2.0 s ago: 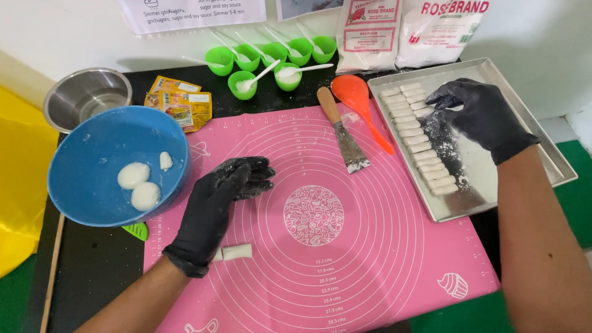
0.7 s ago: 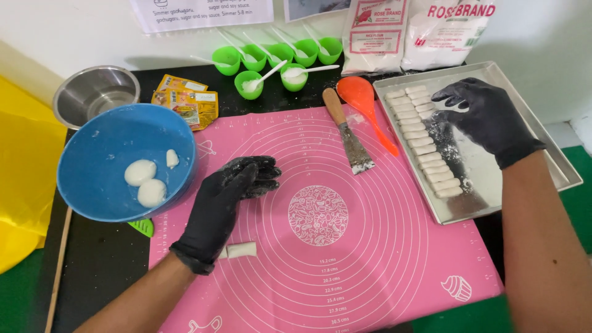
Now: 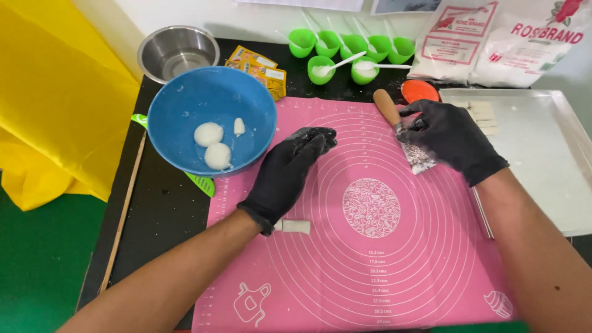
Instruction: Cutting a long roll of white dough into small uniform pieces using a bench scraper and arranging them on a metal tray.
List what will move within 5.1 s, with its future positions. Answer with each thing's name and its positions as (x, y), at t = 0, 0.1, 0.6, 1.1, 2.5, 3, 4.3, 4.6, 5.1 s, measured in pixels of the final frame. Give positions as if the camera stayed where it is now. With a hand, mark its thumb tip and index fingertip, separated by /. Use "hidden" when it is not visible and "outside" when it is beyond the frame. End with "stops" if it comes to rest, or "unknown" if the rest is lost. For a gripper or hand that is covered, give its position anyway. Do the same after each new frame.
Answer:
metal scraper with wooden handle: (401, 131) (394, 123) (315, 152) (313, 156) (309, 161) (309, 164) (303, 201) (329, 146) (317, 182)
small white dough piece: (296, 227) (296, 227) (296, 227) (296, 227) (296, 227) (296, 227) (307, 265) (314, 212) (323, 244)
left hand: (324, 141)/(335, 132) (317, 138)/(328, 124) (296, 118)/(321, 105) (281, 125)/(308, 106) (288, 130)/(313, 108) (282, 120)/(312, 105) (304, 106)/(323, 101) (293, 134)/(313, 108) (287, 113)/(311, 103)
right hand: (401, 138)/(399, 113) (395, 132)/(395, 102) (308, 166)/(314, 139) (303, 172)/(308, 143) (307, 176)/(309, 146) (306, 177)/(305, 150) (305, 217)/(293, 185) (326, 166)/(322, 140) (317, 199)/(308, 173)

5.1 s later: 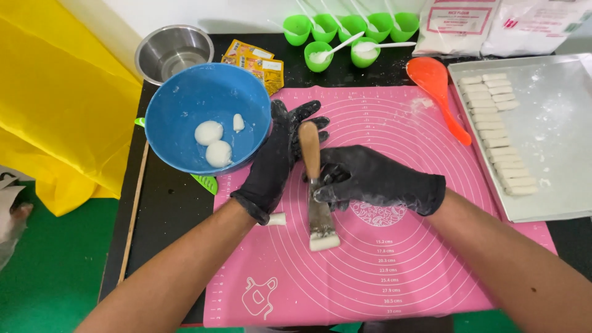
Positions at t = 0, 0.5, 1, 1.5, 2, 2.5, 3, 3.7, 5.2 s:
metal scraper with wooden handle: (315, 182) (402, 83) (403, 109) (396, 131) (383, 157) (378, 159) (375, 162) (379, 157) (389, 156)
small white dough piece: (325, 243) (359, 151) (357, 162) (351, 151) (346, 148) (345, 146) (345, 148) (349, 150) (350, 144)
left hand: (284, 113)/(308, 101) (332, 129)/(361, 158) (341, 145)/(360, 159) (352, 166)/(358, 151) (350, 161)/(357, 144) (348, 159)/(355, 144) (353, 163)/(359, 148) (355, 163)/(361, 149) (356, 155)/(363, 138)
right hand: (317, 199)/(307, 172) (394, 104)/(398, 77) (385, 126)/(400, 98) (380, 134)/(390, 122) (381, 155)/(376, 141) (374, 167)/(375, 138) (366, 172)/(372, 142) (368, 161)/(373, 134) (373, 153)/(380, 137)

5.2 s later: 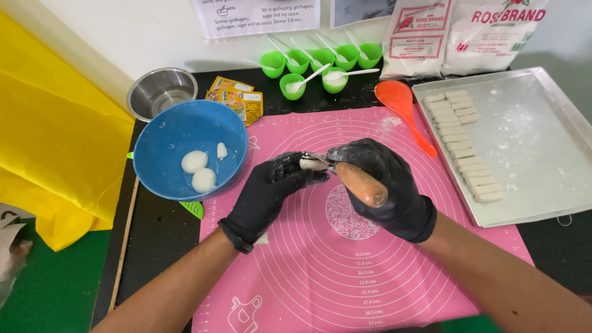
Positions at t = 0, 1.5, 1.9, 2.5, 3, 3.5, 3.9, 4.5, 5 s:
metal scraper with wooden handle: (342, 172) (389, 121) stops
left hand: (318, 173)/(326, 158) (318, 160)/(320, 150) (320, 164)/(323, 150) (321, 172)/(325, 159) (317, 167)/(326, 155) (313, 168)/(327, 164) (314, 168)/(327, 164) (312, 163)/(324, 154) (313, 170)/(322, 161)
right hand: (335, 171)/(340, 155) (336, 145)/(338, 124) (312, 169)/(317, 140) (313, 169)/(321, 146) (312, 173)/(316, 145) (314, 175)/(315, 152) (317, 172)/(314, 153) (319, 168)/(323, 139) (319, 173)/(315, 152)

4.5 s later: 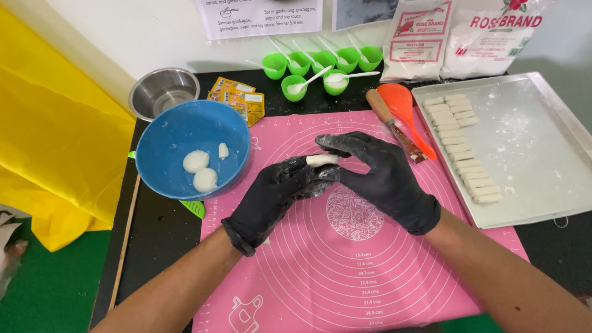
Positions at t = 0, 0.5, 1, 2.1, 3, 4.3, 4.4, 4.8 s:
small white dough piece: (322, 160) (321, 165) (320, 161) (328, 162) (323, 160) (318, 145) (316, 142) (312, 142)
left hand: (316, 167)/(327, 157) (316, 173)/(325, 164) (312, 169)/(326, 160) (300, 174)/(323, 160) (311, 173)/(323, 160) (302, 161)/(325, 144) (297, 160)/(321, 142) (294, 159)/(315, 141)
right hand: (322, 172)/(327, 143) (322, 177)/(319, 155) (328, 169)/(325, 152) (326, 170)/(330, 148) (324, 174)/(326, 143) (329, 155)/(345, 124) (329, 160)/(335, 129) (326, 161)/(332, 129)

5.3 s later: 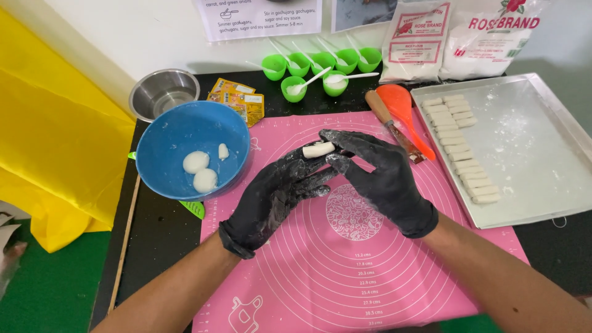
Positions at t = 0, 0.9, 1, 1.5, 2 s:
small white dough piece: (318, 150) (321, 157) (323, 159) (324, 161) (324, 163)
left hand: (300, 164)/(324, 147) (300, 166)/(325, 150) (302, 168)/(327, 153) (305, 173)/(327, 160) (307, 170)/(330, 163)
right hand: (326, 158)/(330, 133) (323, 169)/(333, 139) (327, 169)/(336, 141) (323, 170)/(325, 146) (331, 170)/(323, 152)

